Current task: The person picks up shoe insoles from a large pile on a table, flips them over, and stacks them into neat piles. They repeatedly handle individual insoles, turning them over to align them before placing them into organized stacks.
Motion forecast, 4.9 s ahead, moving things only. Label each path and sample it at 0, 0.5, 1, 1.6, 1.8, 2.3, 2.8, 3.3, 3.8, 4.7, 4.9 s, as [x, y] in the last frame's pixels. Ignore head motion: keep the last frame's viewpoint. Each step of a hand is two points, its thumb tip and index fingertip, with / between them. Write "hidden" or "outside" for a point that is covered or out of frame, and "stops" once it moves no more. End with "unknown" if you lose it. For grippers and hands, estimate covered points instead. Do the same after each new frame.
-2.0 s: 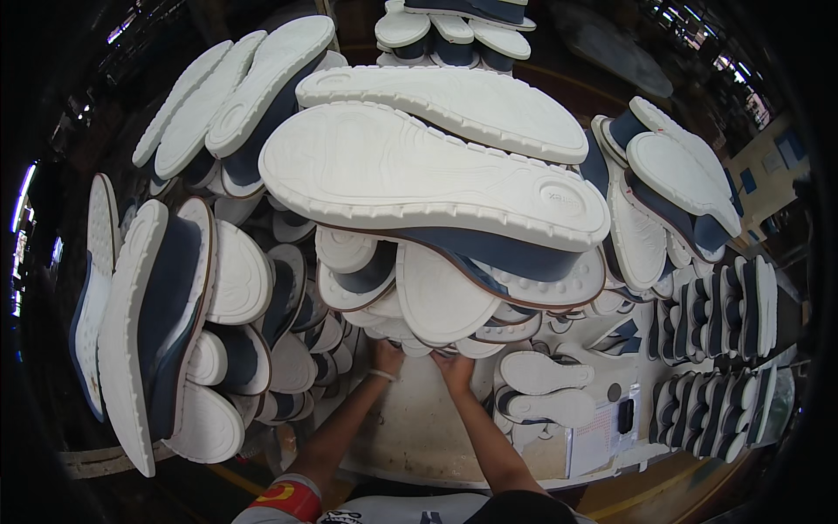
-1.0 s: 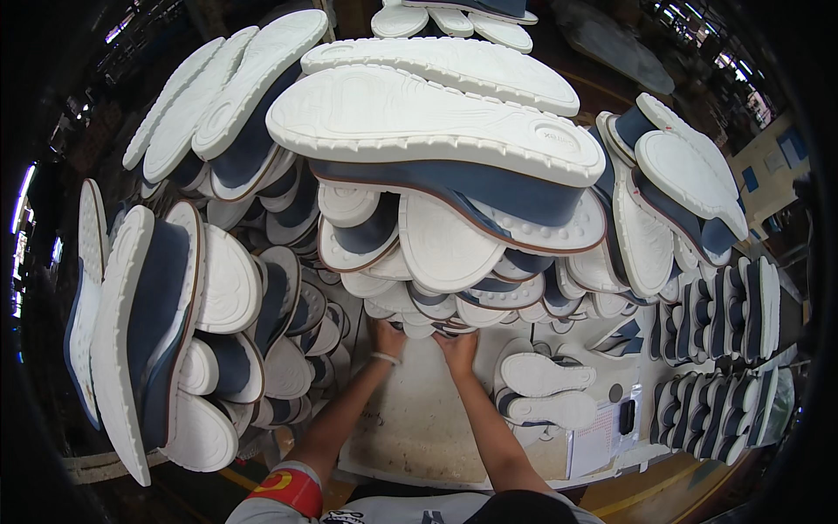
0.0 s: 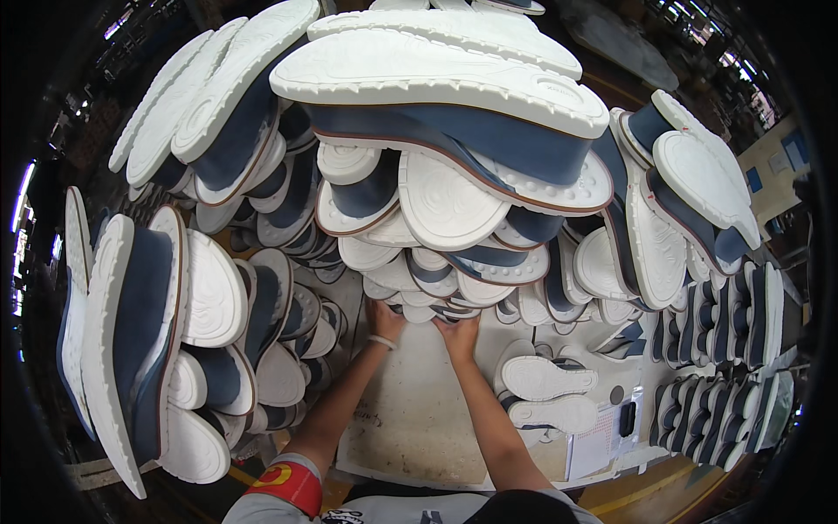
tall stack of white and navy soles: [439, 186] [434, 189] [436, 222] stops
short stack of white and navy soles: [547, 396] [547, 396] [547, 396] [547, 396] [547, 396] [540, 398] [542, 402] [492, 413] [417, 405] [389, 406] [389, 406]
left hand: [414, 309]/[378, 282] [415, 306]/[376, 279] [413, 338]/[381, 305] [396, 407]/[395, 398] [399, 388]/[408, 384] [456, 369]/[462, 365] [477, 364]/[480, 362] [432, 368]/[452, 367] [357, 357]/[375, 350] [339, 411]/[339, 396] [359, 426]/[351, 411]
right hand: [431, 317]/[452, 297] [432, 318]/[463, 294] [411, 379]/[444, 347] [475, 468]/[483, 457] [574, 431]/[566, 432] [602, 379]/[572, 368] [591, 381]/[565, 373] [544, 393]/[521, 383] [476, 385]/[463, 375] [611, 356]/[607, 325] [600, 333]/[594, 319]

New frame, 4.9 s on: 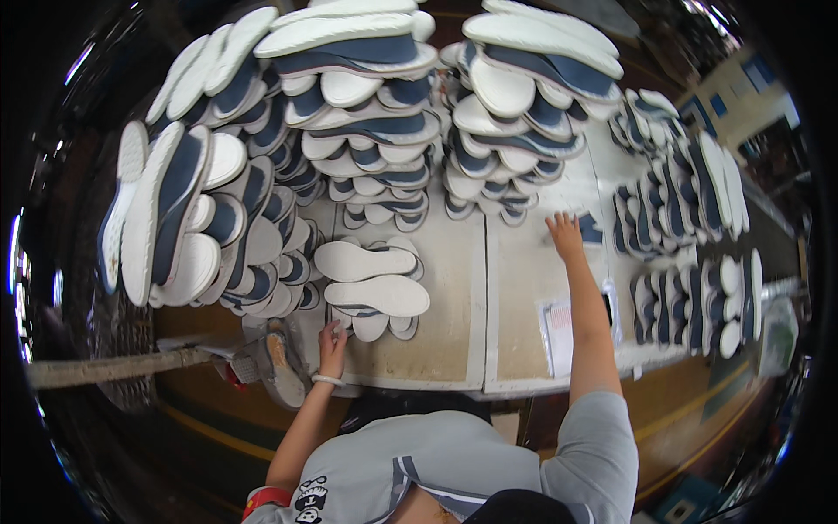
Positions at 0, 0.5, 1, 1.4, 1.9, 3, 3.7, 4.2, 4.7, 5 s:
nested pair of white and navy soles: [585, 229] [557, 239] [393, 359] [384, 382] [372, 320] [340, 288] outside outside stops
left hand: [343, 332]/[336, 322] [394, 339]/[401, 337] [373, 293]/[432, 293] [378, 308]/[428, 313] [342, 292]/[387, 275] [245, 292]/[281, 205] [359, 10]/[337, 5] [359, 29]/[334, 16] [363, 21]/[338, 15] [359, 3]/[338, 6]
right hand: [556, 231]/[547, 219] [556, 247]/[553, 234] [419, 419]/[381, 408] [423, 357]/[376, 356] [397, 355]/[428, 323] [405, 335]/[417, 280] outside outside outside outside

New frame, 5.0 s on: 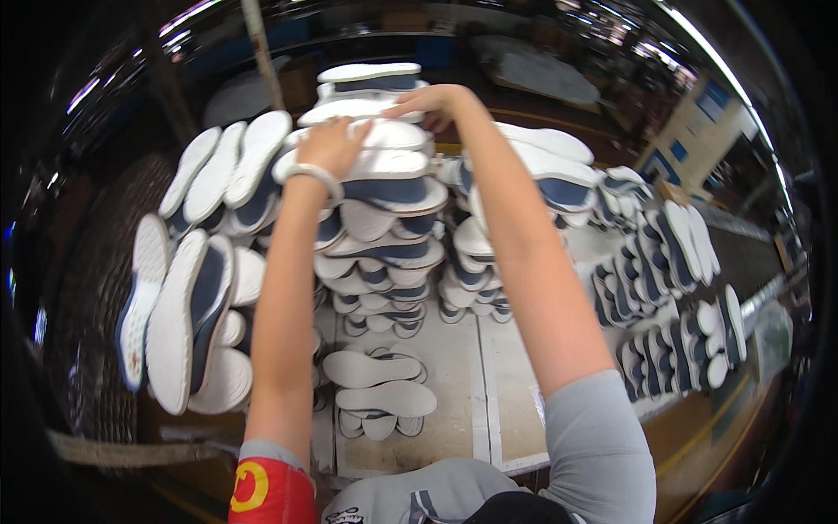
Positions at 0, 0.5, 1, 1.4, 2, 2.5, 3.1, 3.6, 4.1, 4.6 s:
left hand: [369, 124]/[346, 121] [365, 121]/[349, 108] [373, 116]/[354, 107] [391, 364]/[386, 338] outside/[385, 523] [364, 510]/[365, 511] [346, 472]/[341, 478] outside/[405, 519] outside [509, 511]/[500, 513]
right hand: [382, 116]/[394, 108] [384, 121]/[394, 111] [385, 90]/[402, 91] [478, 393]/[472, 381] [491, 508]/[478, 496] [469, 516]/[462, 514] outside [456, 523]/[457, 522] [529, 492]/[529, 491] [568, 470]/[571, 470]

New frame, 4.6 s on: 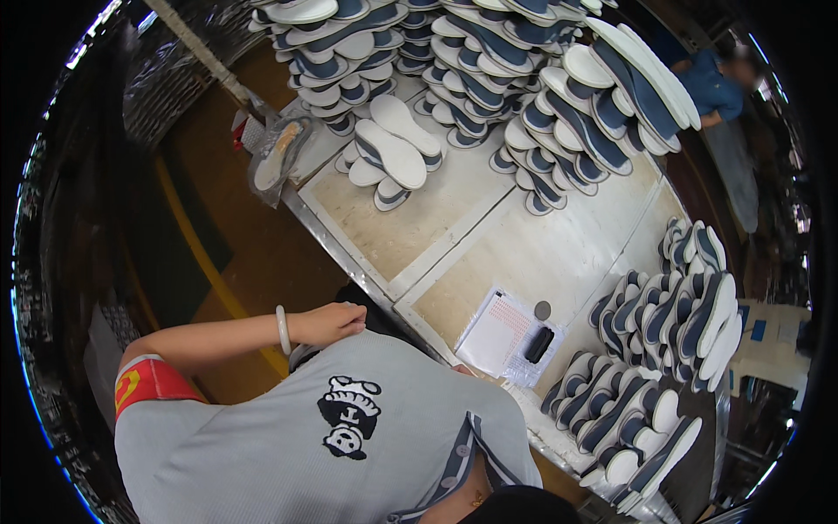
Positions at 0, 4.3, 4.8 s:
left hand: [365, 329]/[357, 326] [286, 279]/[290, 283] [318, 311]/[313, 317]

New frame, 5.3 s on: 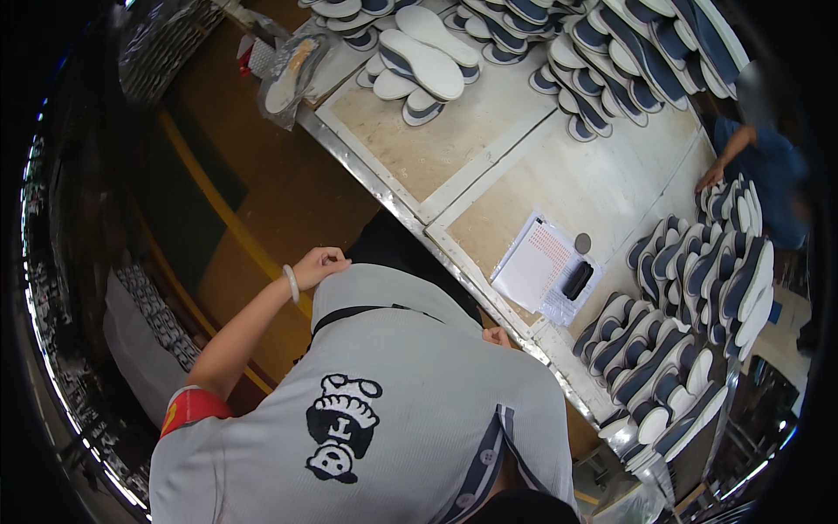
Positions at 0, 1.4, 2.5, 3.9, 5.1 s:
left hand: [349, 262]/[341, 268] [405, 273]/[406, 272] [405, 269]/[408, 262] [440, 194]/[455, 181] [430, 205]/[446, 187]

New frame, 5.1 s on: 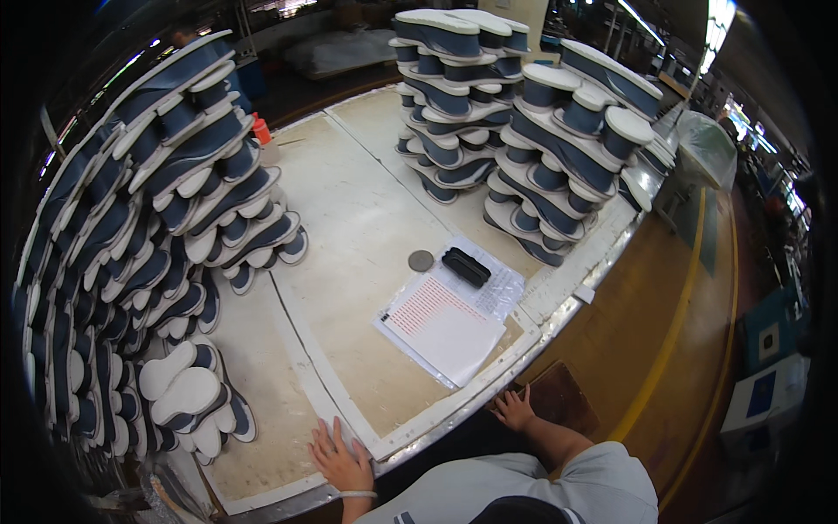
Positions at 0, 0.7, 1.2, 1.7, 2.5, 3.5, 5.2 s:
white and navy wedge sole: [613, 68] [613, 68] [609, 62] [640, 79] [385, 421] [394, 402] [389, 385]
white and navy wedge sole: [608, 85] [608, 85] [601, 78] [639, 99] [390, 456] [348, 445] [347, 450]
left hand: [355, 444]/[334, 421] [344, 441]/[328, 420] [352, 438]/[333, 418] [355, 437]/[332, 416] [368, 434]/[371, 410] [302, 457]/[334, 413] [301, 469]/[334, 427]
right hand: [491, 414]/[496, 400] [644, 106]/[665, 81] [631, 91]/[638, 65] [671, 130]/[703, 101] [436, 436]/[395, 444] [407, 387]/[387, 410] [390, 365]/[378, 375]

